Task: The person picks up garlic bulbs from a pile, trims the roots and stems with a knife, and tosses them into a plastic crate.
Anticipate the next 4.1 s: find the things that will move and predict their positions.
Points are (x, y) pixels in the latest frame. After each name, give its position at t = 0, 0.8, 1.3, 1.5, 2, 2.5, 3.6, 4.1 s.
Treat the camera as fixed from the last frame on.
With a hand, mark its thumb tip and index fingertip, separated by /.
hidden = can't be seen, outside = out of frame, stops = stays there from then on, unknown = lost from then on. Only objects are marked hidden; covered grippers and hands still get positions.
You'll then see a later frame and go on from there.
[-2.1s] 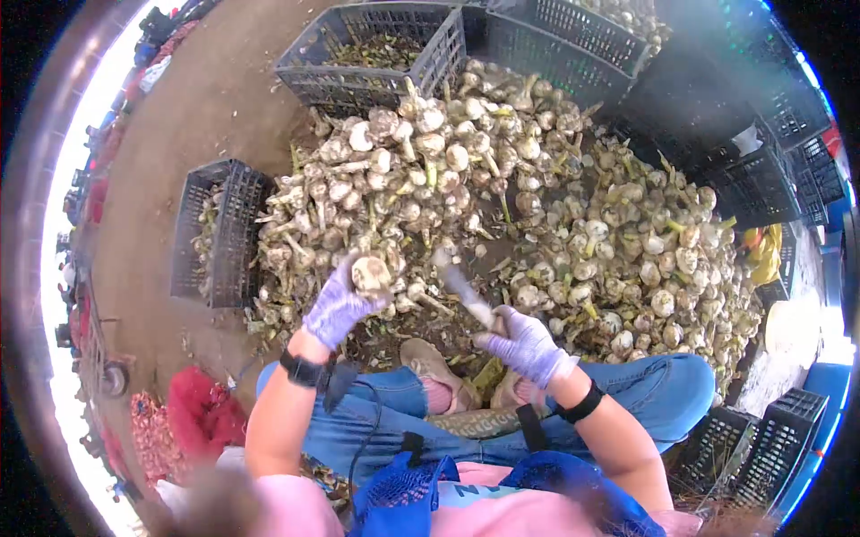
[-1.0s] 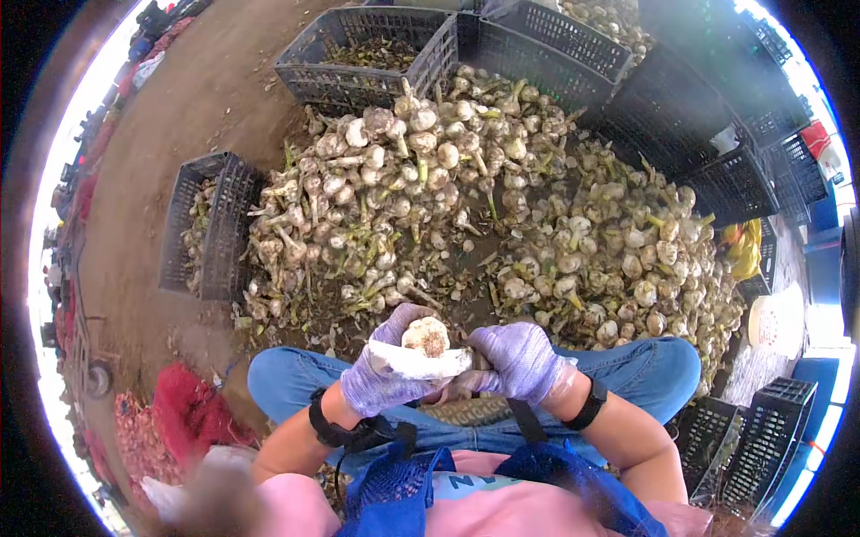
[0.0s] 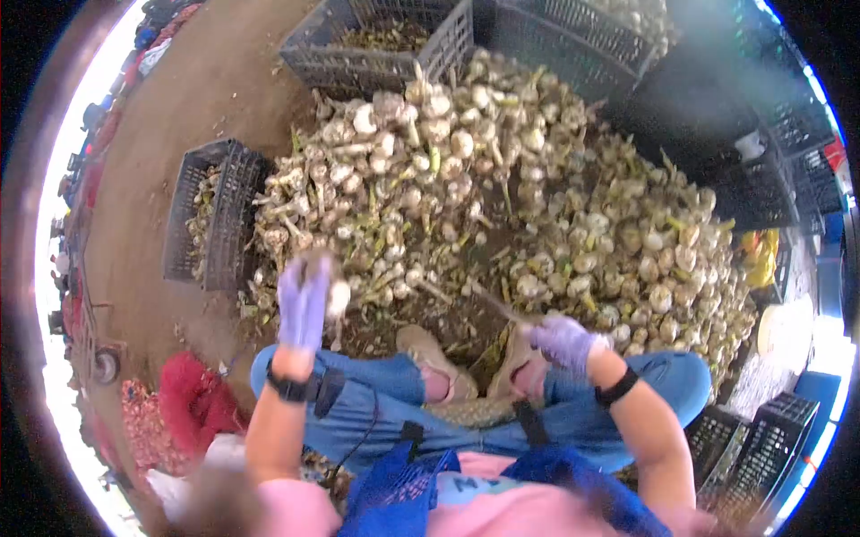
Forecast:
knife: (504, 309) (465, 297) (492, 289) (512, 314) (422, 409) (440, 389) (494, 298) hidden
garlic bulb with dark patch: hidden hidden (361, 246) (391, 309) (439, 374) (446, 366) (357, 322) (489, 253)
left hand: (330, 262)/(331, 267) (363, 239)/(354, 227) (370, 279)/(348, 208) (420, 355)/(387, 262) (459, 441)/(450, 329) (467, 412)/(447, 336) (286, 278)/(319, 299) (463, 253)/(480, 240)
right hand: (528, 349)/(523, 341) (492, 325)/(517, 346) (507, 323)/(515, 313) (525, 367)/(535, 342) (471, 445)/(495, 396) (476, 409)/(496, 368) (509, 328)/(512, 340) (504, 311)/(500, 325)

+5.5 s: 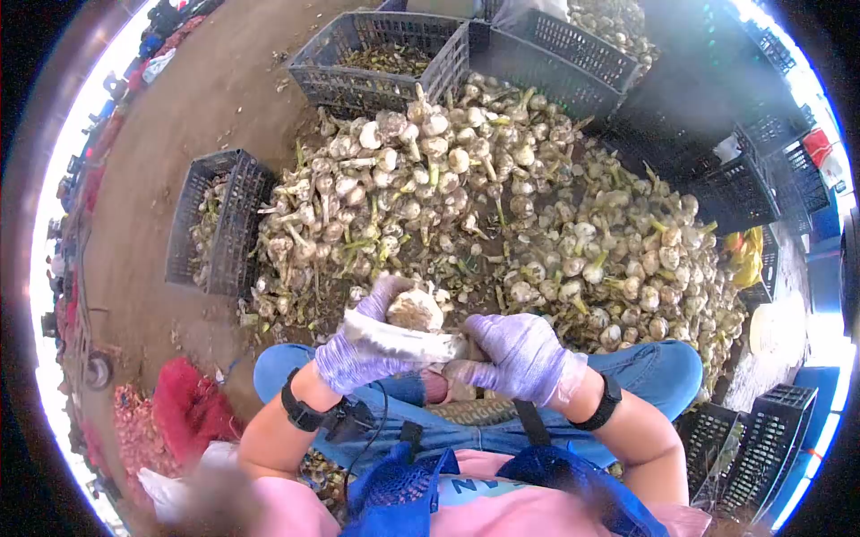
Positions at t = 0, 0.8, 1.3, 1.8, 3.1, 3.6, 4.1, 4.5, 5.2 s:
knife: (419, 344) (519, 288) (466, 341) (512, 332) (518, 275) (510, 272) (428, 357) (515, 298) (483, 330)
garlic bulb: (415, 314) (423, 388) (442, 389) (384, 317) hidden hidden hidden hidden hidden
garlic bulb: (469, 224) (469, 224) (469, 224) (469, 224) hidden (452, 262) (435, 325) (426, 345) (417, 330)
left hand: (427, 352)/(421, 292) (446, 413)/(440, 345) (443, 398)/(460, 375) (403, 355)/(411, 336) (471, 239)/(461, 216) (465, 294)/(440, 249) (463, 367)/(441, 307) (447, 373)/(438, 322) (426, 350)/(418, 331)
right hand: (452, 376)/(479, 343) (515, 328)/(535, 317) (496, 379)/(499, 355) (528, 355)/(534, 345) (518, 275)/(513, 300) (521, 313)/(527, 303) (465, 390)/(489, 350) (523, 335)/(541, 325) (511, 350)/(514, 373)

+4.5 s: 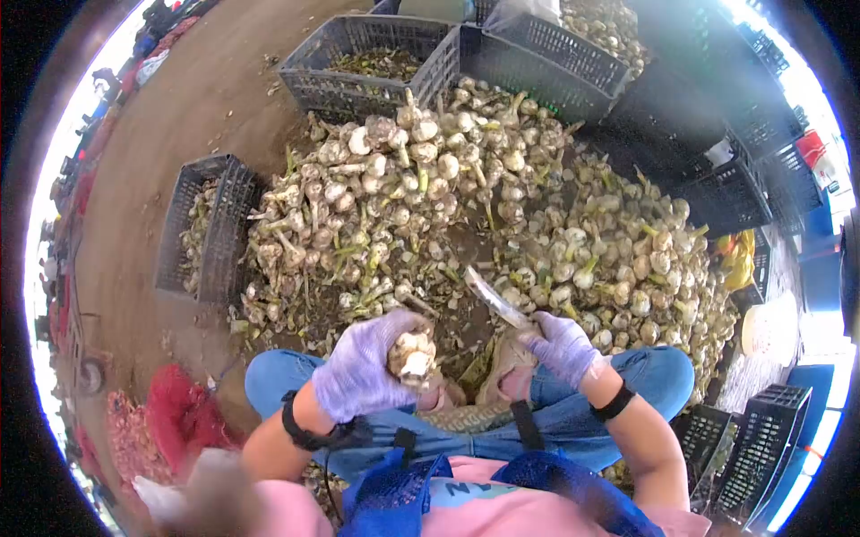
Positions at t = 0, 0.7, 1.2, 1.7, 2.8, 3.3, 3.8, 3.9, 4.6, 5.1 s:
knife: (504, 306) (472, 338) (481, 315) (484, 308) (434, 379) (470, 327) (465, 292) (484, 282) (428, 360) (497, 299)
garlic bulb: (413, 357) (403, 342) hidden hidden hidden hidden hidden hidden hidden hidden
garlic bulb: hidden hidden hidden hidden (433, 353) (426, 352) (453, 332) (464, 328) (444, 330) (447, 352)
left hand: (435, 384)/(426, 333) (414, 361)/(405, 342) (427, 270)/(428, 241) (397, 261)/(376, 239) (455, 406)/(435, 324) (445, 400)/(436, 319) (468, 359)/(441, 299) (471, 362)/(449, 295) (467, 364)/(440, 297) (458, 384)/(459, 325)
right hand: (512, 343)/(531, 333) (500, 359)/(504, 381) (491, 321)/(486, 346) (490, 314)/(490, 339) (466, 400)/(483, 363) (494, 362)/(503, 339) (467, 358)/(475, 326) (478, 348)/(484, 315) (460, 391)/(489, 359) (516, 336)/(530, 333)

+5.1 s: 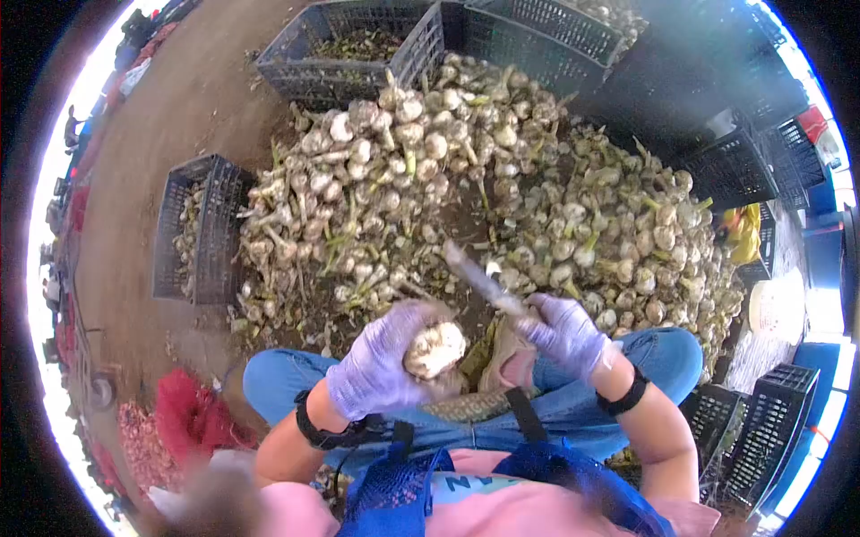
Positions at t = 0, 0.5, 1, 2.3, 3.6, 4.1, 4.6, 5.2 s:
knife: (489, 287) (484, 318) (473, 315) (409, 338) (410, 305) hidden hidden (455, 274)
garlic bulb: (434, 350) (379, 336) hidden hidden hidden hidden hidden hidden
garlic bulb: hidden hidden hidden (391, 303) (386, 298) (502, 259) hidden hidden
left hand: (449, 383)/(445, 322) (400, 377)/(398, 361) (452, 247)/(443, 217) (413, 347)/(384, 271) (392, 323)/(390, 279) (463, 309)/(481, 265) (362, 273)/(361, 263) (398, 269)/(385, 233)
right hand: (511, 327)/(527, 321) (519, 355)/(508, 338) (484, 331)/(485, 326) (446, 366)/(475, 335) (433, 353)/(445, 323) (474, 333)/(467, 314) (480, 295)/(479, 319) (470, 300)/(476, 310)

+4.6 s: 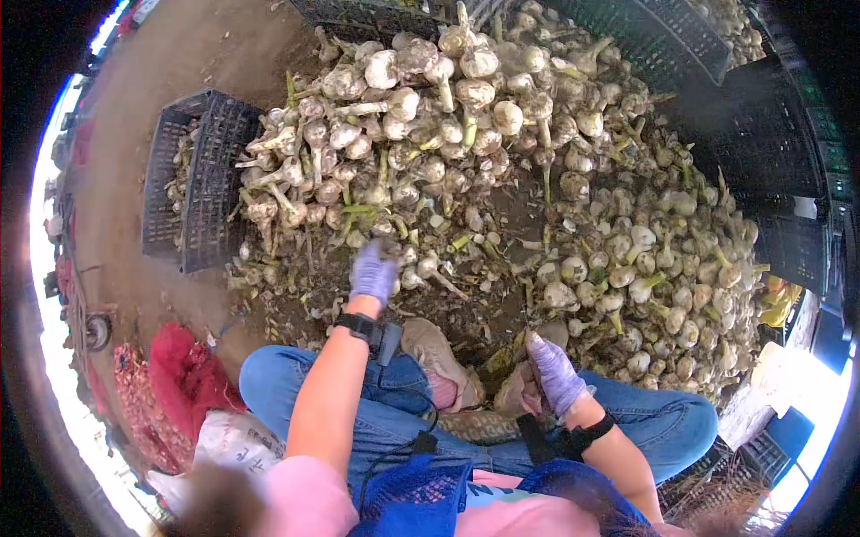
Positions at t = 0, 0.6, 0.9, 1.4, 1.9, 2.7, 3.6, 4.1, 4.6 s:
knife: hidden (519, 330) (462, 436) (475, 442) (527, 377) (508, 394) (509, 352) (508, 337) (450, 485)
garlic bulb: hidden (430, 279) (464, 406) (480, 432) (416, 420) (513, 409) hidden hidden hidden
garlic bulb: hidden hidden hidden hidden hidden hidden hidden (446, 285) (464, 476)
left hand: (386, 257)/(385, 243) (448, 314)/(433, 249) (488, 443)/(474, 371) (501, 457)/(483, 423) (436, 455)/(423, 361) (476, 419)/(504, 390) (390, 254)/(373, 238) (465, 323)/(449, 250) (486, 508)/(475, 450)
right hand: (533, 337)/(522, 357) (533, 375)/(531, 370) (495, 473)/(523, 428) (505, 465)/(528, 430) (524, 443)/(534, 402) (517, 460)/(523, 411) (532, 332)/(520, 353) (519, 384)/(527, 362) (484, 516)/(520, 467)

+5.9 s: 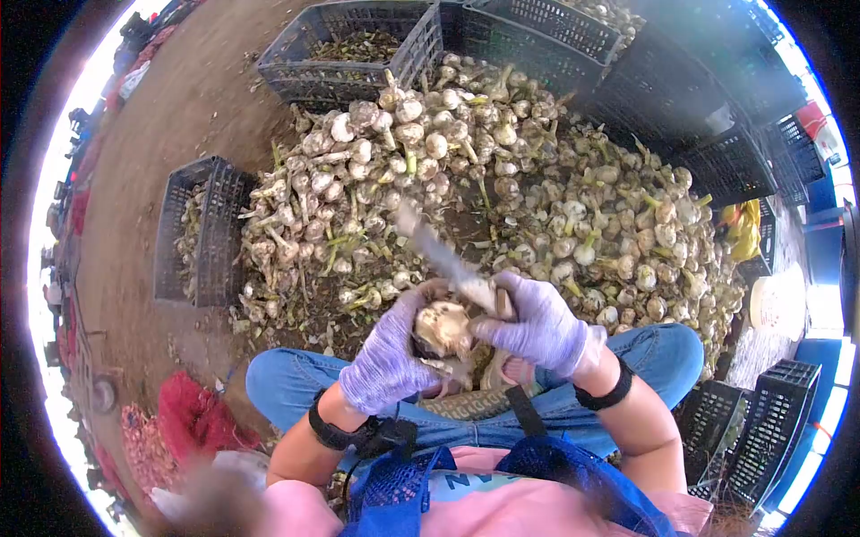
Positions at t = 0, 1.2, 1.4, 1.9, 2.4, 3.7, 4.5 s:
knife: (454, 267) (499, 259) (472, 279) (413, 293) hidden (412, 334) (493, 269)
garlic bulb: (442, 330) (408, 329) (396, 298) (413, 291) (511, 255) hidden hidden
garlic bulb: hidden hidden hidden hidden hidden (384, 297) (390, 346)
left hand: (460, 371)/(439, 289) (441, 354)/(409, 293) (429, 319)/(383, 255) (398, 292)/(411, 277) (480, 274)/(479, 252) (411, 343)/(383, 271) (428, 388)/(398, 320)
right hand: (472, 336)/(485, 310) (514, 297)/(525, 284) (483, 328)/(497, 305) (435, 342)/(449, 311) (483, 328)/(478, 318) (444, 370)/(465, 330) (506, 291)/(517, 287)

